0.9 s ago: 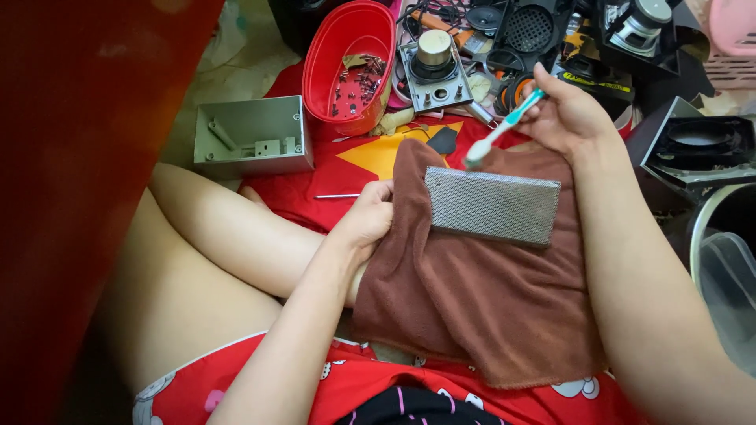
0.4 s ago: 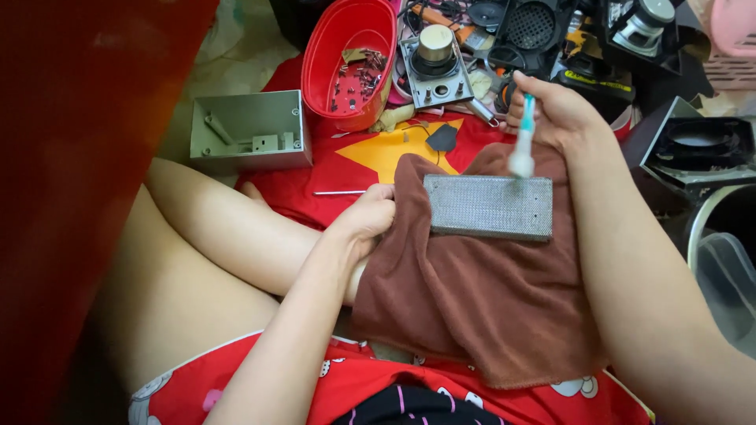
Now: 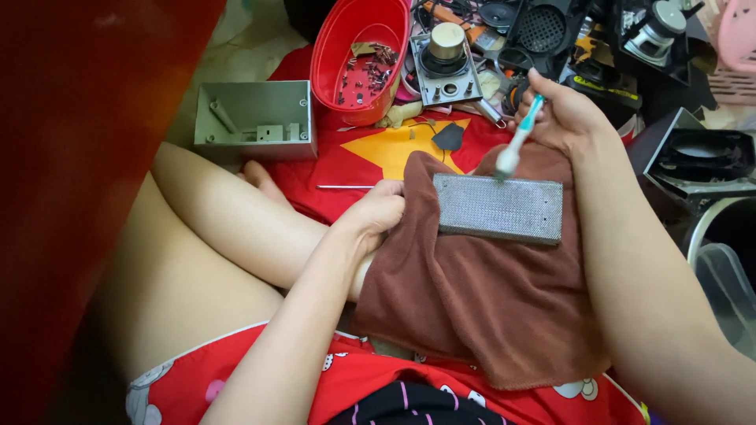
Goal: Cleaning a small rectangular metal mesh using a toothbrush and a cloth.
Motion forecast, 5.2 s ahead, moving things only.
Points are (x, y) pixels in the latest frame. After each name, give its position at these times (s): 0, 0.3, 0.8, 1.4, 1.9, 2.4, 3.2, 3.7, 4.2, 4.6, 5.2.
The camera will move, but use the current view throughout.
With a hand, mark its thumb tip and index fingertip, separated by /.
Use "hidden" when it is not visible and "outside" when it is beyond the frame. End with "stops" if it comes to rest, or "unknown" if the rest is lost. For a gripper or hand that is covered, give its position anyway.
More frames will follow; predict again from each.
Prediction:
white and teal toothbrush: (526, 125) (547, 126) (556, 129) (566, 135) (544, 130) (550, 139) (533, 129) (522, 136) (513, 132) (562, 153) (562, 152)
rectangular metal mesh grille: (499, 209) (498, 208) (498, 210) (499, 210) (504, 212) (511, 222) stops
left hand: (420, 206)/(428, 205) (412, 209)/(427, 208) (417, 205)/(430, 204) (419, 205)/(431, 205) (419, 207)/(435, 203) (429, 209)/(440, 202) (424, 212)/(439, 205) (434, 213)/(437, 203) (431, 212)/(437, 202) (430, 211)/(438, 203) (425, 210)/(439, 205)
right hand: (535, 69)/(535, 96) (547, 71)/(551, 95) (555, 71)/(560, 95) (545, 74)/(559, 100) (561, 63)/(552, 93) (560, 62)/(554, 98) (543, 80)/(545, 98) (537, 78)/(533, 108) (536, 80)/(530, 105) (539, 91)/(551, 115) (536, 96)/(550, 115)

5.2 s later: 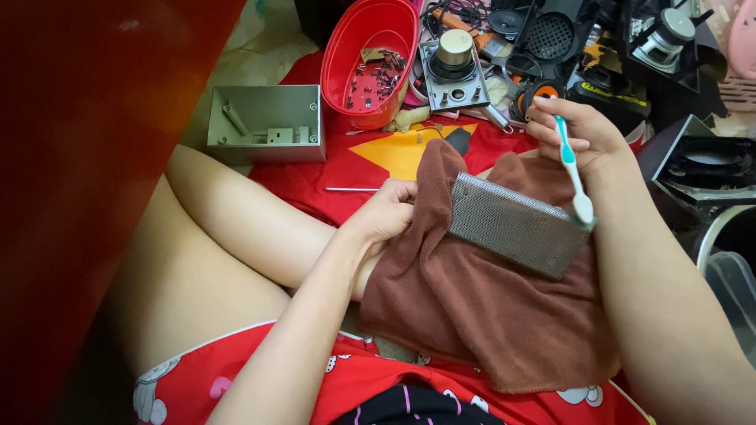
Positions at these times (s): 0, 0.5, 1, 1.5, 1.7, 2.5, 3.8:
white and teal toothbrush: (568, 156) (528, 97) (550, 157) (544, 196) (618, 199) (603, 203) (522, 144)
rectangular metal mesh grille: (520, 224) (508, 219) (500, 218) (535, 219) (537, 212) (539, 221) (525, 217)
brown cloth: (486, 284) (486, 281) (486, 283) (513, 287) (517, 280) (517, 284) (503, 276)
left hand: (431, 211)/(445, 207) (432, 203)/(435, 200) (434, 206)/(436, 201) (411, 231)/(415, 225) (410, 233)/(414, 227) (407, 239)/(417, 230) (448, 213)/(453, 196)
right hand: (544, 100)/(557, 119) (571, 70)/(563, 88) (633, 115)/(608, 143) (628, 110)/(596, 170) (722, 106)/(678, 169) (684, 104)/(653, 166) (539, 27)/(540, 103)

